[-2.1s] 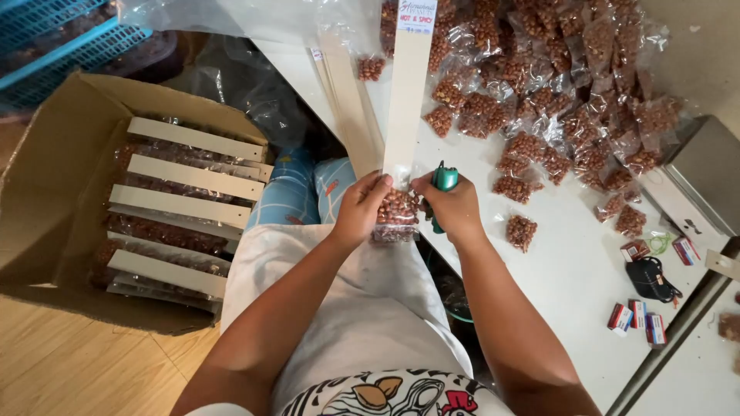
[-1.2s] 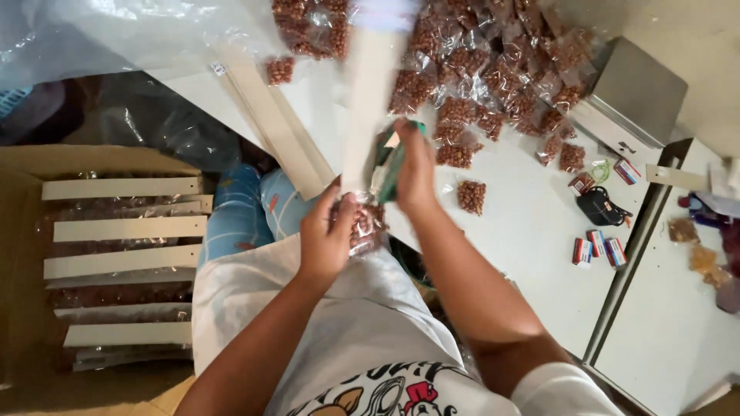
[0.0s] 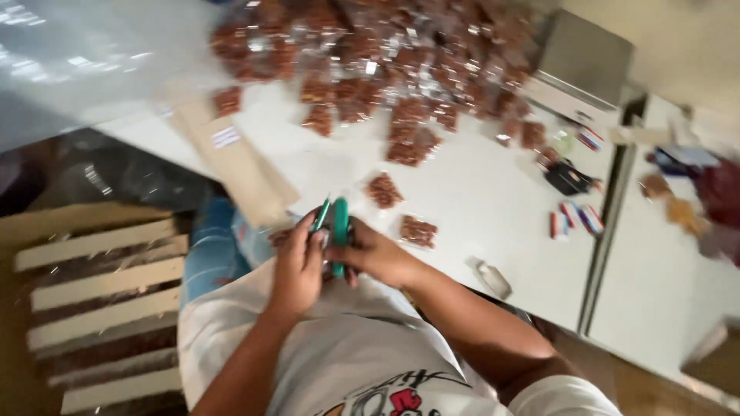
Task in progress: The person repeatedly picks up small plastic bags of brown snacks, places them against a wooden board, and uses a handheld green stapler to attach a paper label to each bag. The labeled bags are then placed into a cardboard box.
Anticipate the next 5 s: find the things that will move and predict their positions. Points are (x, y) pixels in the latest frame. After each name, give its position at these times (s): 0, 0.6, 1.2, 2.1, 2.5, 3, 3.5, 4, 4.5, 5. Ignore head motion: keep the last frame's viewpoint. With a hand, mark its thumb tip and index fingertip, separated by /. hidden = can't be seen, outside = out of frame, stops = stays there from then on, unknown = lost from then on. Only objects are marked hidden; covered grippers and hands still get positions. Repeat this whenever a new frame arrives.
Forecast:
green stapler: (335, 235) (330, 279) (291, 257) (275, 260) (285, 233) (297, 208) (273, 219) (287, 206) (293, 212) (205, 225)
small red staple box sleeve: (547, 156) (547, 156) (547, 156) hidden hidden (329, 241) (319, 244) (319, 239) (308, 238) (255, 260)
small white staple box tray: hidden hidden hidden hidden hidden hidden hidden (330, 223) (302, 168) (278, 122)
red, white and blue staple box: (558, 225) (545, 220) (532, 216) (526, 220) stops
left hand: (320, 234)/(314, 212) (303, 283)/(306, 279) (284, 298)/(304, 281) (276, 297)/(277, 294) (302, 276)/(301, 265) (327, 247)/(324, 243) (302, 244)/(311, 255) (315, 246)/(297, 247) (293, 243)/(273, 229) (222, 258)/(234, 255)
right hand: (323, 252)/(327, 236) (543, 208)/(546, 196) (528, 223)/(543, 218) (544, 155)/(553, 164) (514, 192)/(553, 195) (332, 263)/(343, 247) (324, 264)/(320, 264) (327, 227)/(329, 217) (323, 202)/(320, 199) (269, 126)/(257, 118)

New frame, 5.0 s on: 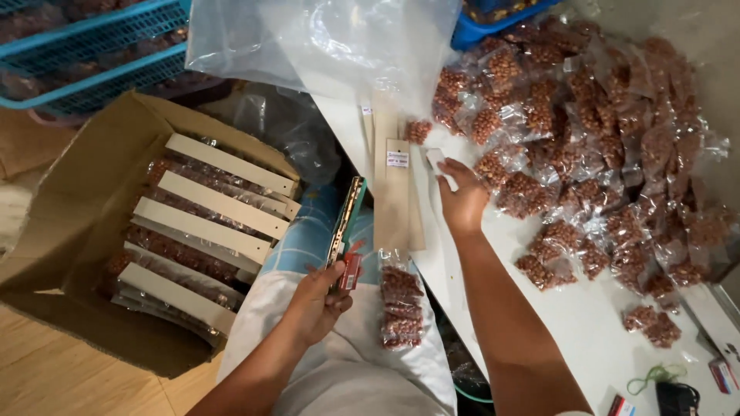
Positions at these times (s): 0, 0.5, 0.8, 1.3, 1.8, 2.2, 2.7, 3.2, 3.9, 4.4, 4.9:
green stapler: (346, 225) (365, 232) (402, 248) (395, 273) (397, 265) (372, 262) (352, 254) (378, 263) (404, 329) (408, 299) (490, 350)
small red staple box sleeve: (350, 272) (369, 268) (416, 278) (614, 328) (616, 334) stops
small white staple box tray: (442, 169) (471, 187) (443, 268) (590, 322) (595, 348) stops
left hand: (342, 264)/(349, 265) (367, 262)/(362, 277) (427, 280)/(417, 290) (427, 310)/(409, 314) (406, 306)/(400, 317) (359, 274)/(384, 294) (343, 269)/(364, 281) (361, 274)/(375, 284) (382, 310)/(377, 327) (390, 284)/(395, 289) (385, 247)/(372, 233)
right hand: (443, 175)/(440, 163) (487, 204)/(494, 201) (468, 292)/(471, 276) (620, 348)/(632, 343) (705, 393)/(729, 388) (453, 219)/(460, 210) (449, 191)/(456, 177) (407, 304)/(419, 276) (359, 356)/(360, 342) (454, 305)/(449, 280) (482, 335)/(479, 314)

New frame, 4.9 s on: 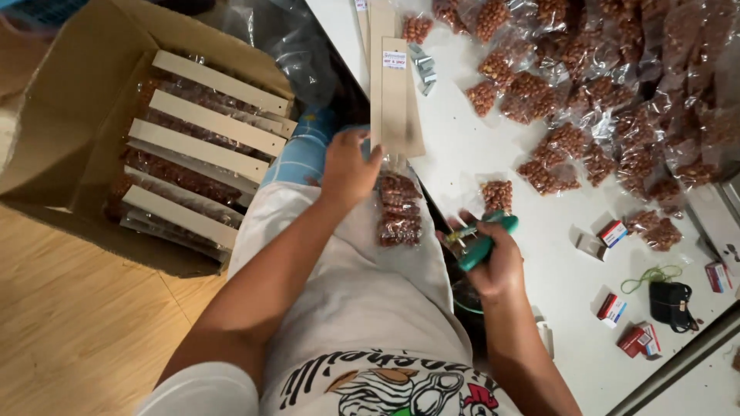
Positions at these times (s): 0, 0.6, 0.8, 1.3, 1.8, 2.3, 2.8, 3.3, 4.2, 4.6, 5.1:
green stapler: (483, 240) (414, 267) (408, 267) (472, 211) (508, 200) (476, 171) (476, 155) (541, 190) (530, 222) (490, 176) (504, 169)
labeled cardboard strip with snack bags: (394, 102) (392, 107) (395, 109) (390, 98) (434, 93) (458, 92) (491, 102) (447, 111) (433, 117) (466, 116) (482, 119)
small bag of brown snacks: (496, 195) (496, 195) (496, 195) (494, 195) (446, 226) (418, 196) (429, 195) (428, 204) (414, 203) hidden hidden
small bag of brown snacks: (506, 254) (506, 254) (506, 254) (506, 254) (506, 254) (506, 254) (506, 254) (506, 254) (495, 218) (433, 202) (435, 204)
left hand: (379, 147)/(366, 134) (395, 169)/(374, 173) (396, 174)/(378, 173) (391, 162)/(386, 169) (407, 165)/(410, 158) (413, 167)/(417, 176) (427, 172)/(432, 155) (421, 165)/(420, 168) (418, 171)/(416, 156) (422, 152)/(434, 160) (435, 176)/(436, 160)
right hand: (476, 225)/(474, 210) (410, 279)/(405, 241) (411, 274)/(402, 242) (457, 221)/(479, 207) (465, 208)/(473, 193) (442, 170)/(450, 172) (516, 90)/(482, 110) (512, 188)/(524, 189) (504, 231)/(505, 220) (457, 177)/(463, 180) (510, 139)/(499, 148)

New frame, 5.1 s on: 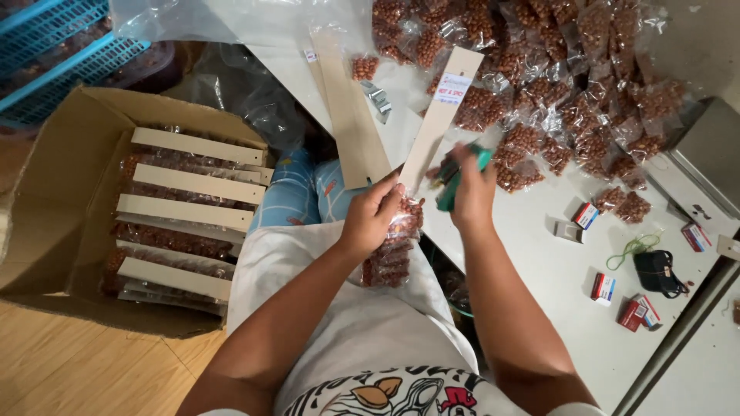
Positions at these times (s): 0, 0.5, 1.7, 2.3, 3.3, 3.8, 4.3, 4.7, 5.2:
green stapler: (461, 173) (437, 171) (481, 197) (444, 166) (502, 150) (495, 198) (454, 156) (448, 142) (497, 206)
labeled cardboard strip with snack bags: (432, 133) (454, 136) (370, 140) (409, 130) (401, 136) (390, 134) (416, 129) (433, 132) (383, 135)
small bag of brown snacks: (405, 217) hidden (385, 206) hidden hidden hidden hidden hidden hidden
small bag of brown snacks: hidden hidden (491, 176) (399, 203) (398, 203) (394, 197) hidden hidden hidden
small bag of brown snacks: hidden hidden hidden (485, 198) (485, 198) (460, 211) (406, 189) (417, 195) (389, 189)
left hand: (402, 192)/(401, 177) (406, 202)/(407, 184) (380, 178)/(374, 175) (388, 173)/(394, 170) (399, 180)/(389, 170) (385, 171)/(381, 153) (398, 167)/(398, 158) (405, 176)/(406, 156) (379, 156)/(374, 155)
right hand: (459, 145)/(453, 155) (466, 129)/(443, 150) (473, 201)/(487, 189) (409, 173)/(419, 167) (458, 155)/(486, 157) (468, 205)/(468, 200) (422, 161)/(429, 158) (478, 82)/(447, 97) (484, 212)/(503, 218)

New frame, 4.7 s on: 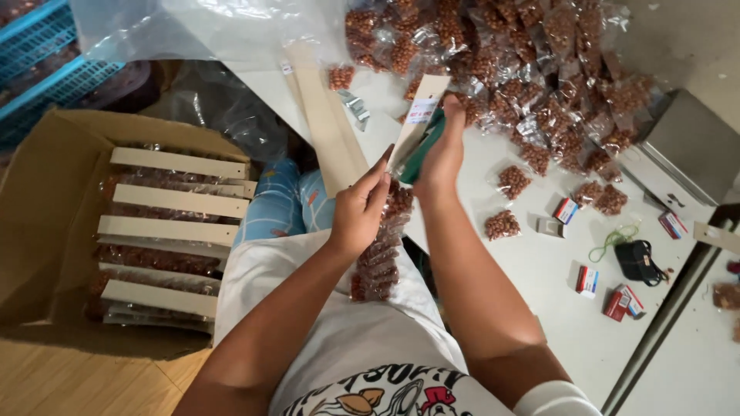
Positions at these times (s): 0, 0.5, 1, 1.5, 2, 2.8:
green stapler: (423, 148) (480, 207) (484, 209) (441, 163) (424, 142) (453, 140)
labeled cardboard strip with snack bags: (409, 139) (361, 143) (384, 138) (398, 135) (420, 130) (371, 132)
small bag of brown snacks: (398, 201) (371, 196) (384, 197) hidden hidden hidden
small bag of brown snacks: (501, 225) (512, 226) (429, 225) (393, 187) (383, 185) (371, 183)
left hand: (385, 183)/(385, 163) (359, 164)/(354, 163) (382, 166)/(379, 150) (379, 164)/(384, 148) (398, 176)/(403, 147) (369, 151)/(364, 151)
right hand: (446, 89)/(420, 104) (468, 214)/(487, 219) (450, 208)/(456, 197) (406, 159)/(415, 155) (452, 98)/(429, 108) (427, 153)/(429, 139)

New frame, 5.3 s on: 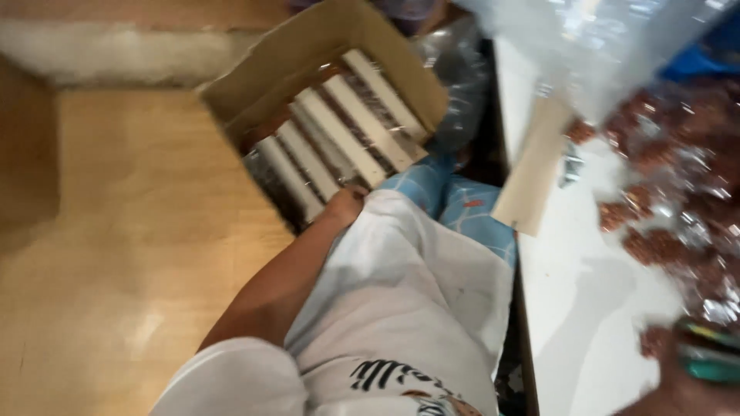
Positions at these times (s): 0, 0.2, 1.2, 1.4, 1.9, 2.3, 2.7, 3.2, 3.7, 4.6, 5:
green stapler: (708, 352) (664, 304) (643, 297) (635, 269) (585, 275) (590, 257) (611, 259) (583, 250) (587, 329) (646, 285) (639, 259)
labeled cardboard strip: (533, 162) (533, 162) (515, 190) (515, 216) (556, 134) (616, 155) (630, 161) (716, 216) (607, 163) (693, 194) outside
small bag of brown snacks: hidden hidden hidden hidden (524, 284) (529, 262) (532, 258) (532, 258) (531, 257) hidden hidden
small bag of brown snacks: hidden hidden (556, 287) (556, 287) hidden hidden hidden hidden (534, 309) (550, 267) hidden
left hand: (367, 200)/(369, 194) (421, 179)/(422, 167) (478, 224)/(480, 229) (472, 226)/(484, 233) (510, 223)/(507, 219) (549, 232)/(549, 224) (547, 231)/(551, 223) (567, 249)/(576, 238) (559, 252)/(567, 221) (573, 245)/(585, 233) (578, 253)/(604, 236)
right hand: (719, 327)/outside (730, 298)/(722, 284) (621, 298)/(652, 291) (620, 278)/(633, 273) (558, 279)/(560, 265) (547, 246)/(562, 251) (597, 236)/(591, 238) (635, 230)/(607, 242) (564, 330)/(572, 339) (641, 263)/(635, 258) (709, 242)/(660, 242)

